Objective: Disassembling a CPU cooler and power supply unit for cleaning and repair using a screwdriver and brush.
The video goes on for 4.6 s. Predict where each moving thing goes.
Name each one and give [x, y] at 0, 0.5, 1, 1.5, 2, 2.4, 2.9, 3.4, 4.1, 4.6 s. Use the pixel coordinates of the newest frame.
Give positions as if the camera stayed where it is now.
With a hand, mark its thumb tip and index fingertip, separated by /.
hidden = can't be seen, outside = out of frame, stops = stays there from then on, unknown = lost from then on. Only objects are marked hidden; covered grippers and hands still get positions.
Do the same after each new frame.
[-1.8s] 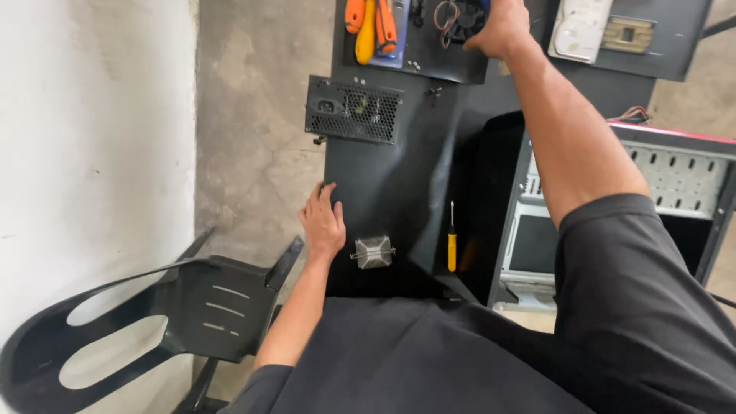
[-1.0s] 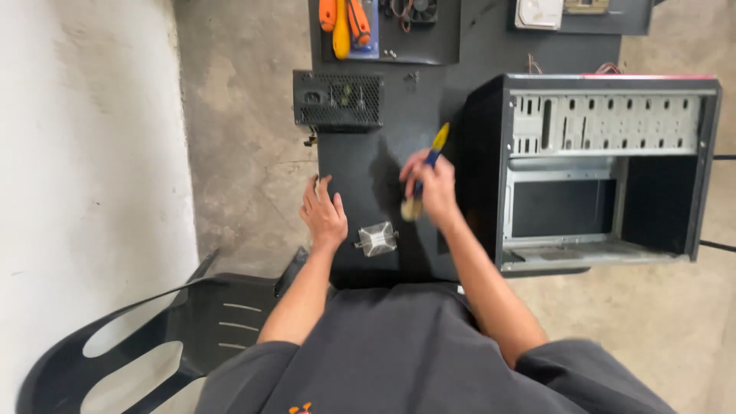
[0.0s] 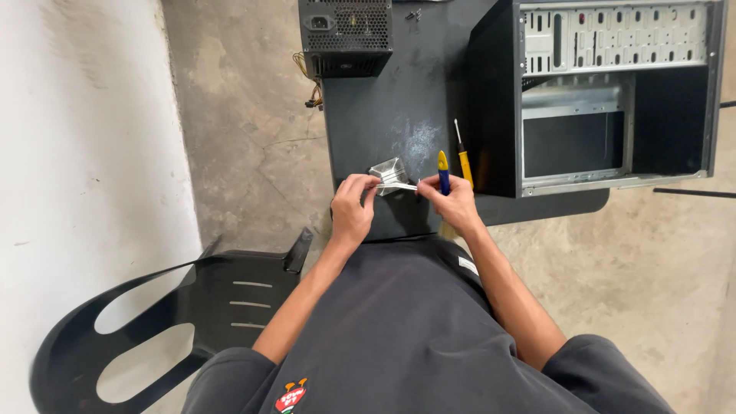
blue and yellow paintbrush: [445, 187] outside outside outside [399, 211] [394, 211] [431, 172] [485, 127] [477, 131] [495, 130]
square aluminium heatsink: [389, 175] [390, 180] [391, 180] [391, 178] [388, 179] [386, 179] [385, 181] [399, 165] [391, 122] [416, 127]
metal heatsink retention clip: [398, 186] outside outside stops
left hand: [374, 189]/[379, 183] [401, 189]/[385, 152] [400, 185]/[383, 156] [397, 187]/[385, 158] [389, 196]/[363, 149] [384, 198]/[366, 146] [384, 204]/[384, 170] [399, 179]/[407, 152] [372, 127]/[400, 129] [419, 144]/[405, 124]
right hand: [416, 186]/[421, 185] outside outside outside [387, 215]/[385, 209] [380, 209]/[397, 216] [433, 156]/[424, 166] [490, 112]/[476, 124] [469, 131]/[451, 126] [495, 121]/[469, 129]

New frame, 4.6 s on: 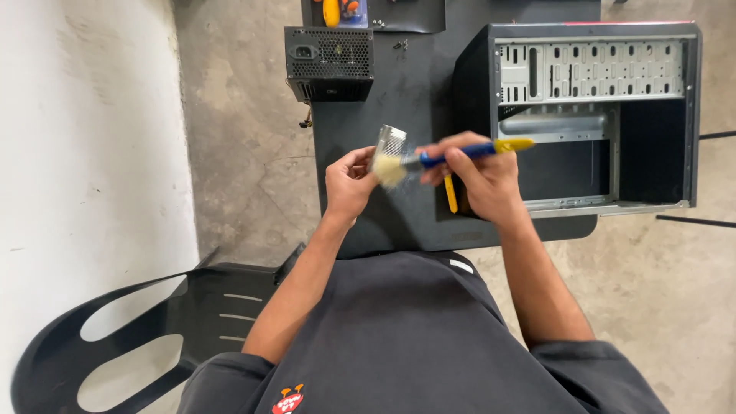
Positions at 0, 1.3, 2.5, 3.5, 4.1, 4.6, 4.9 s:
blue and yellow paintbrush: [451, 156] [493, 149] [557, 208] [626, 191] [535, 141] [514, 153] [536, 138]
square aluminium heatsink: [389, 149] [376, 152] [416, 15] [437, 6] hidden hidden hidden
left hand: [392, 166]/[380, 146] [344, 159]/[395, 155] [390, 40]/[395, 9] [498, 201]/[490, 156] [499, 158]/[499, 119] [501, 154]/[504, 115] [501, 155]/[504, 116]
right hand: [449, 149]/[428, 155] [511, 132]/[481, 148] [568, 193]/[553, 204] [631, 184]/[619, 181] [532, 146]/[526, 142] [504, 164]/[498, 164] [532, 146]/[527, 145]

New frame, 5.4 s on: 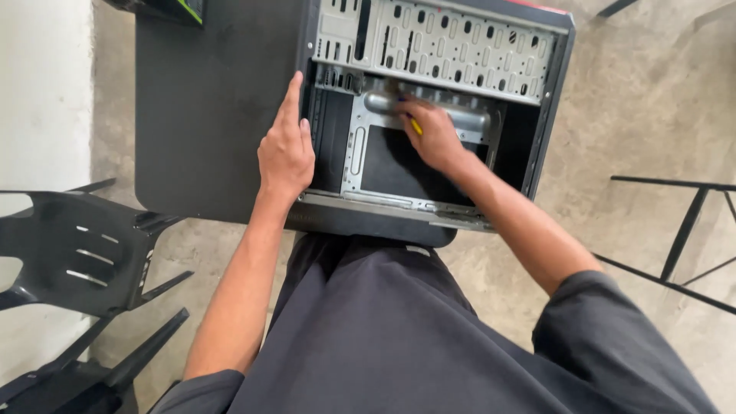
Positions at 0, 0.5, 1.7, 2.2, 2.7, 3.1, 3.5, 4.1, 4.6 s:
blue and yellow paintbrush: [408, 113] [437, 118] [473, 166] [454, 183] [367, 164] [364, 137] [383, 102] [414, 126] [475, 142]
left hand: [303, 121]/[296, 77] [298, 133]/[299, 79] [274, 124]/[283, 56] [269, 123]/[279, 53] [274, 120]/[287, 52] [275, 117]/[289, 48] [275, 118]/[288, 48] [280, 116]/[293, 48] [281, 112]/[293, 44]
right hand: [402, 116]/[395, 109] [425, 114]/[421, 109] [465, 174]/[477, 175] [447, 193]/[460, 190] [363, 168]/[355, 168] [353, 150]/[344, 148] [371, 102]/[363, 99] [411, 128]/[403, 127] [465, 147]/[460, 143]

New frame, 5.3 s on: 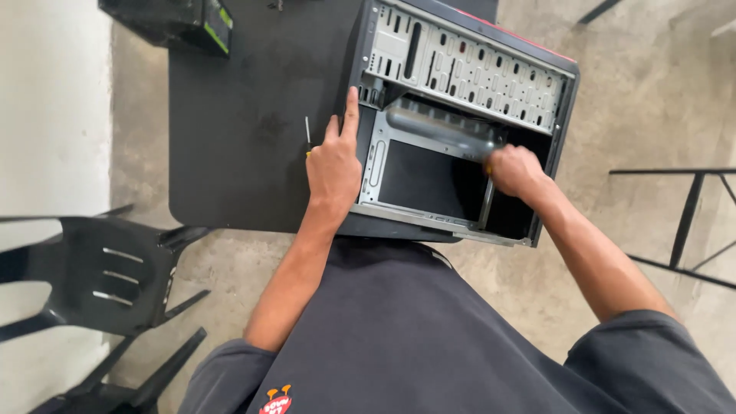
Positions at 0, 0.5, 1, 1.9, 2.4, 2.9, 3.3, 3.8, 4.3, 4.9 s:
blue and yellow paintbrush: [490, 163] [498, 165] [454, 196] [334, 100] [326, 93] stops
yellow-handled screwdriver: [308, 140] [308, 140] [308, 140] [308, 140] [301, 172] [244, 187] [288, 207] [302, 195] [299, 179] [254, 143]
black power supply unit: [170, 22] [170, 22] [170, 22] [170, 22] [177, 16] [194, 132] [223, 173] [242, 174] [256, 181] [234, 196]
left hand: [339, 146]/[356, 90] [366, 173]/[375, 126] [392, 181]/[383, 140] [113, 87]/[110, 62] [146, 50]/outside [163, 165]/[171, 157] [236, 232]/[205, 197] [191, 203]/[181, 187] [228, 228]/[212, 220] [257, 253]/[186, 206]
right hand: [492, 173]/[495, 172] [495, 171]/[494, 164] [450, 201]/[447, 198] [308, 140]/[310, 108] [299, 182]/[302, 166] [239, 138]/[257, 154] [267, 166]/[280, 166] [273, 161]/[282, 161] [264, 147]/[273, 146] [209, 159]/[254, 151]

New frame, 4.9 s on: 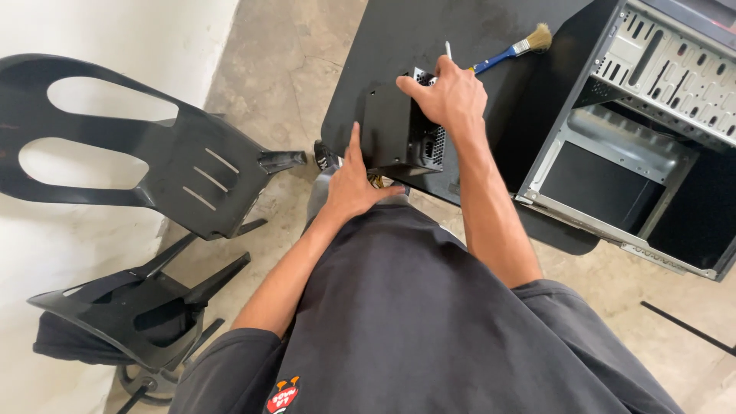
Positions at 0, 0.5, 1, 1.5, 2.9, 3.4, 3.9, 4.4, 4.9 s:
yellow-handled screwdriver: [452, 75] [426, 88] [409, 71] [444, 117] [519, 230] [419, 39] [407, 34] [400, 26] [395, 42]
black power supply unit: [403, 127] [378, 121] [364, 113] [388, 121] [395, 121] [395, 118] stops
left hand: [405, 190]/[354, 123] [383, 174]/[364, 138] [347, 157]/[310, 109] [358, 110]/[341, 84] [381, 90]/[377, 64] [384, 87]/[383, 63] stops
right hand: [402, 79]/[438, 86] [392, 73]/[408, 85] [386, 86]/[392, 77] [416, 106]/[427, 113] [549, 229]/[520, 233] [460, 7]/[424, 44] [437, 1]/[412, 40] outside/[411, 30] [392, 27]/[422, 57]

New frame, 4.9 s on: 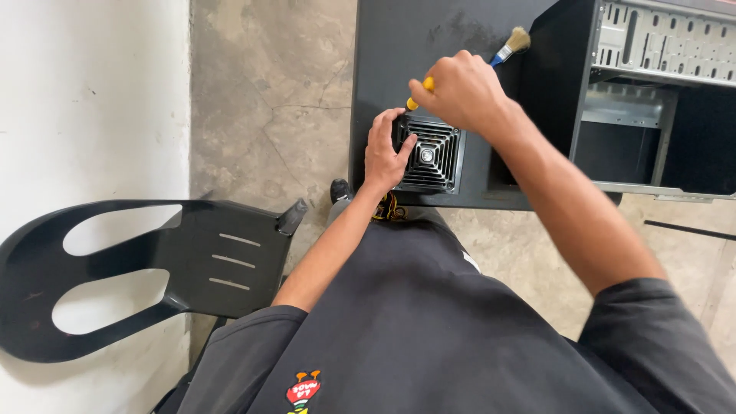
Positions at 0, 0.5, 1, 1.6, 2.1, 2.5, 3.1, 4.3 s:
yellow-handled screwdriver: [421, 94] [419, 102] [410, 105] [411, 107] [413, 102] [407, 104] [413, 103] [413, 99]
left hand: [413, 134]/[405, 112] [412, 136]/[401, 113] [400, 128]/[401, 112] [400, 125]/[404, 114] [400, 117]/[400, 115] [405, 128]/[403, 112] [369, 265]/[366, 253] [369, 134]/[375, 122]
right hand: [416, 83]/[450, 100] [411, 94]/[442, 97] [385, 112]/[431, 95] [398, 100]/[435, 100] [404, 93]/[434, 94] [389, 104]/[425, 87] [421, 93]/[413, 87] [405, 111]/[422, 92]

